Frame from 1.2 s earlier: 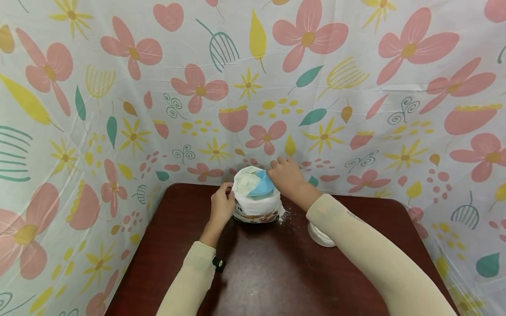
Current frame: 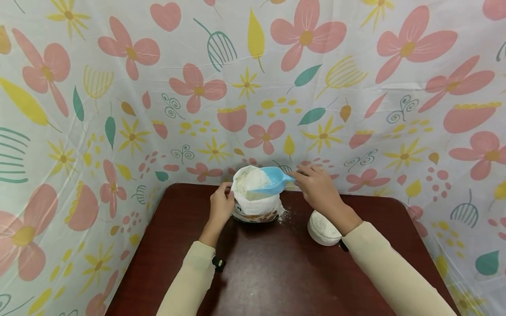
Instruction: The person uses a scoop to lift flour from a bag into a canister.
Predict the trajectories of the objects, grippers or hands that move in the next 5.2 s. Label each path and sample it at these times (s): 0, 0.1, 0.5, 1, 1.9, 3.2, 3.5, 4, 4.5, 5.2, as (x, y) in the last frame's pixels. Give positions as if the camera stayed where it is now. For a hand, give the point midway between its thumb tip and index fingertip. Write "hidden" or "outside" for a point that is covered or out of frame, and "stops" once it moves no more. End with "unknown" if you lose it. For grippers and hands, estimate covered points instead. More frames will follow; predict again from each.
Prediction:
light blue plastic scoop: (273, 181) (273, 181) (277, 179) (289, 181) (330, 198) (347, 219) (349, 220) (353, 219) (355, 217) (348, 213)
right hand: (299, 179) (301, 179) (305, 179) (320, 185) (364, 205) (376, 217) (377, 216) (380, 212) (381, 209) (370, 204)

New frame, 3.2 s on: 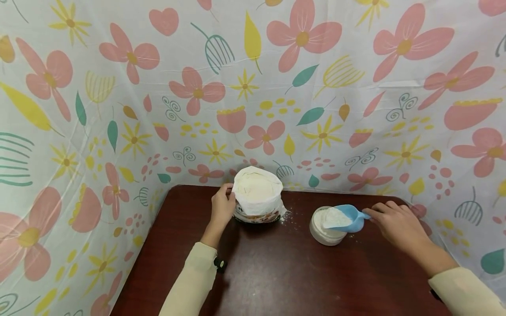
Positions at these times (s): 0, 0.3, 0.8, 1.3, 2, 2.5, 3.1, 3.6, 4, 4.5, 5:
light blue plastic scoop: (348, 219) (350, 219) (354, 218) (356, 216) (349, 213) (349, 213) (349, 210) (349, 209) (350, 208) (354, 215) (354, 199)
right hand: (377, 216) (378, 215) (381, 211) (382, 208) (371, 203) (370, 202) (372, 198) (371, 199) (376, 200) (381, 206) (389, 201)

